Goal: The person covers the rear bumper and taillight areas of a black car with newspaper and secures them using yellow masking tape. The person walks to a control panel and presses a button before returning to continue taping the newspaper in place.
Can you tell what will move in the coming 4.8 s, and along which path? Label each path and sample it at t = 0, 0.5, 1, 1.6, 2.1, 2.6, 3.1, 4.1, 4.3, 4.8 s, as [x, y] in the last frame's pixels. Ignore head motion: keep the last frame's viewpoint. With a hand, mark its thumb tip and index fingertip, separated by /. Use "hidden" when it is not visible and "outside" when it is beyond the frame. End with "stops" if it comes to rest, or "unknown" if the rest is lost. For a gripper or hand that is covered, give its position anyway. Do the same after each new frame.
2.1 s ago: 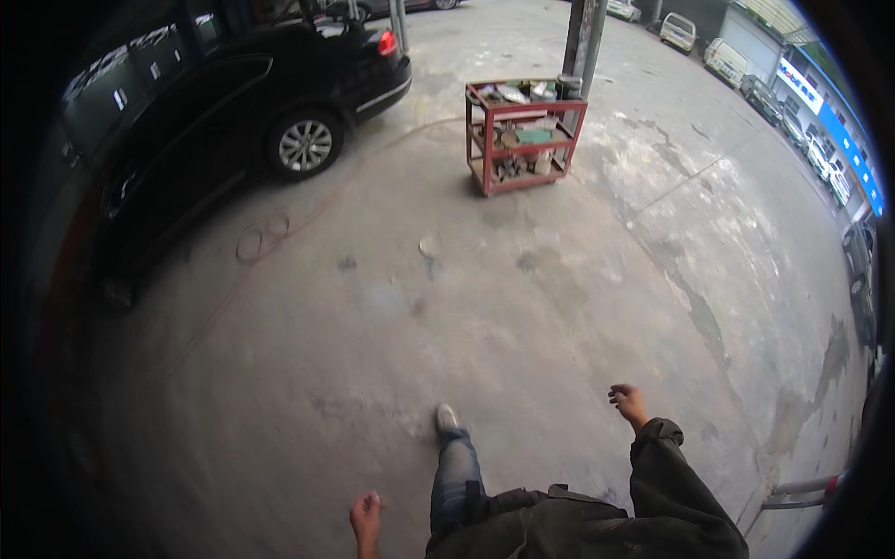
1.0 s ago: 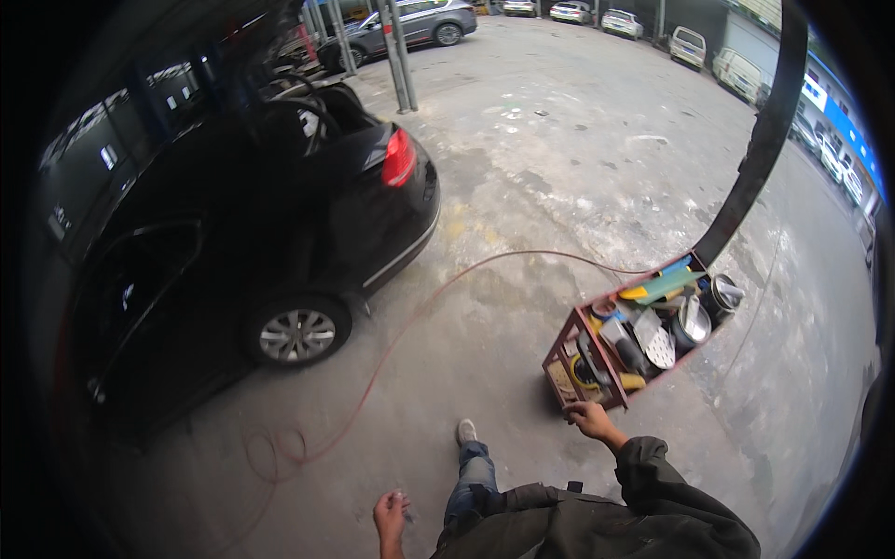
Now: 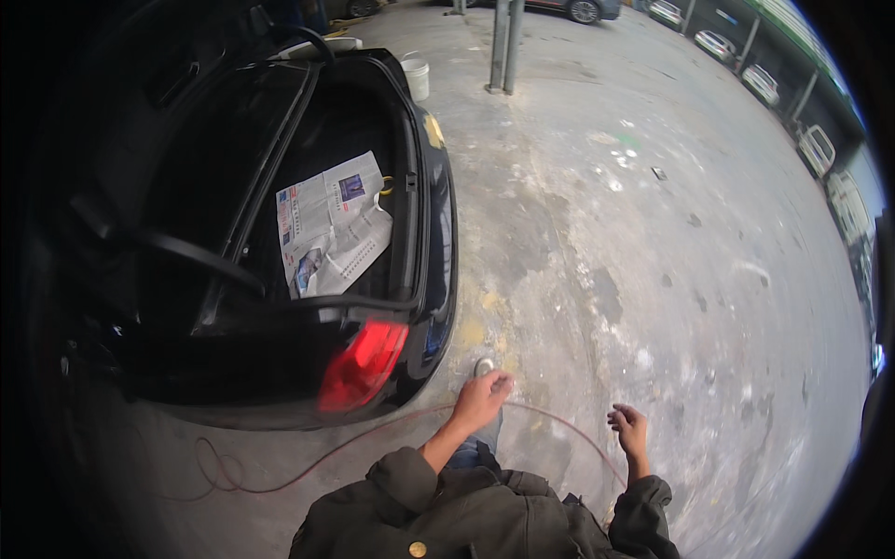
large newspaper sheet with red masthead: [333, 226] [333, 226] [340, 196] [342, 173] [380, 146] [454, 138] [479, 163] [464, 169] [455, 165] [456, 187]
roll of yellow masking tape: [385, 184] [385, 184] [385, 184] [378, 164] [415, 127] [493, 100] [518, 133] [521, 139] [464, 154] [458, 159]
left hand: [509, 380]/[507, 375] [403, 199]/[399, 206] [377, 189]/[369, 187] [357, 149]/[355, 147] [392, 134]/[391, 130] [521, 129]/[516, 124] [561, 154]/[553, 152] [474, 174]/[461, 168] [474, 175]/[462, 168] [454, 193]/[454, 199]
right hand: [615, 412]/[611, 406] [543, 200]/[540, 202] [397, 168]/[398, 170] [380, 164]/[382, 166] [407, 122]/[410, 124] [483, 87]/[476, 101] [500, 130]/[501, 134] [517, 137]/[519, 144] [453, 150]/[448, 159] [444, 158]/[444, 167]

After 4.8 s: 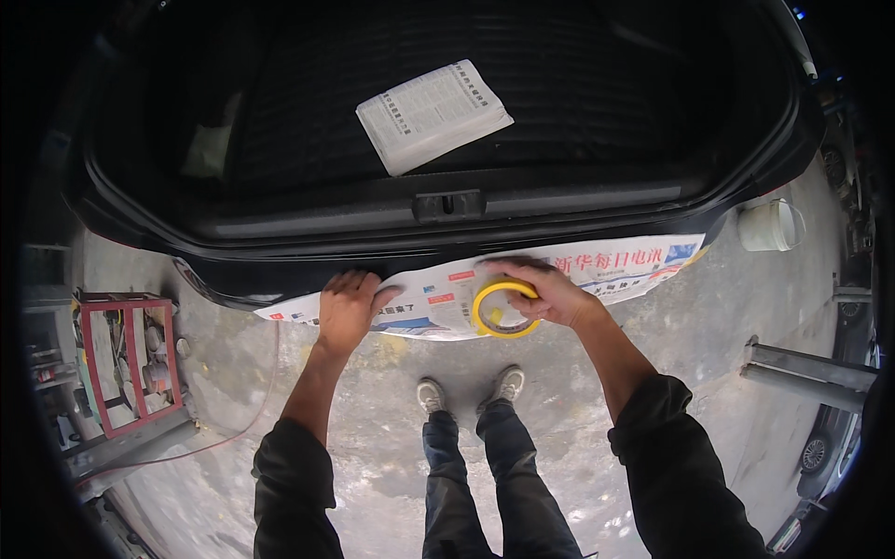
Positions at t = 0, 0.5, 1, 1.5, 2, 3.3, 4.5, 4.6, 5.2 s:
large newspaper sheet with red masthead: [468, 293] [496, 288] [409, 305] [403, 311] [401, 319] [378, 326] [432, 313] [431, 307] [449, 301]
roll of yellow masking tape: [506, 309] [440, 295] [456, 293] [461, 293] [449, 301] [448, 309] hidden hidden [567, 273]
left hand: [395, 292]/[373, 290] [374, 292]/[351, 293] [305, 271]/[289, 277] [425, 316]/[461, 316] [333, 314]/[348, 323] [261, 298]/[262, 313] [429, 329]/[424, 299] stops
right hand: [505, 267]/[481, 268] [430, 273]/[410, 271] [476, 263]/[449, 257] [494, 253]/[459, 250] [480, 261]/[450, 255] [487, 265]/[459, 258] [510, 280]/[512, 273] [504, 278]/[517, 272] [497, 269]/[511, 266]

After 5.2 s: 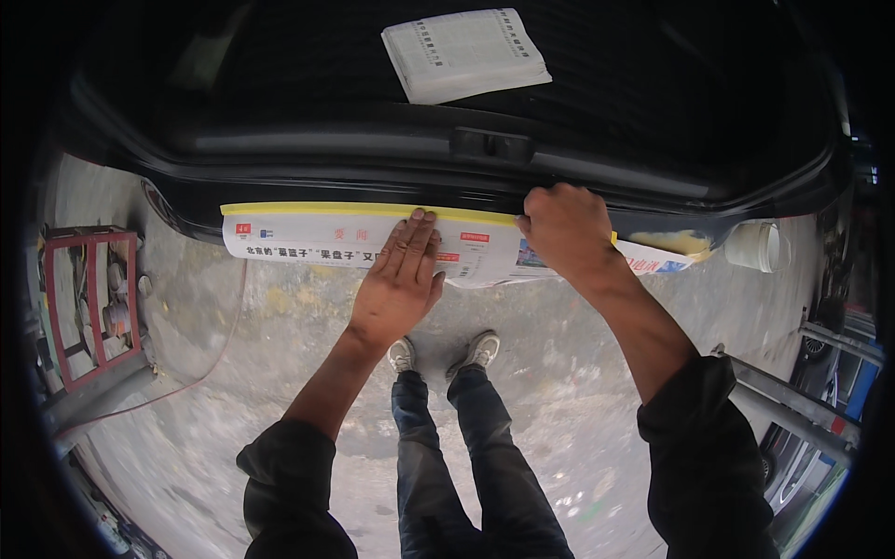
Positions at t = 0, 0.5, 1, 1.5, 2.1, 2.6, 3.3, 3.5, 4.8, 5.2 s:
large newspaper sheet with red masthead: [461, 249] [497, 243] [531, 240] [538, 235] [590, 239] [608, 240] [602, 236] [606, 241] [810, 450] [832, 381]
roll of yellow masking tape: [610, 238] [700, 232] [709, 231] [708, 230] hidden hidden hidden hidden [836, 437] [858, 383]
left hand: [436, 273]/[431, 236] [457, 279]/[461, 227] [584, 288]/[601, 244] [596, 288]/[603, 240] [627, 288]/[654, 248] [654, 290]/[670, 251] [413, 237]/[432, 189] [326, 210]/[320, 164] [803, 470]/[801, 468] [840, 380]/[835, 375]
right hand: [523, 220]/[539, 220] [677, 241]/[677, 234] [664, 231]/[671, 235] [663, 232]/[670, 234] [722, 237]/[723, 235] [705, 239]/[708, 241] [712, 242]/[712, 243] [735, 283]/[734, 286] [830, 446]/[830, 446] [863, 386]/[862, 380]

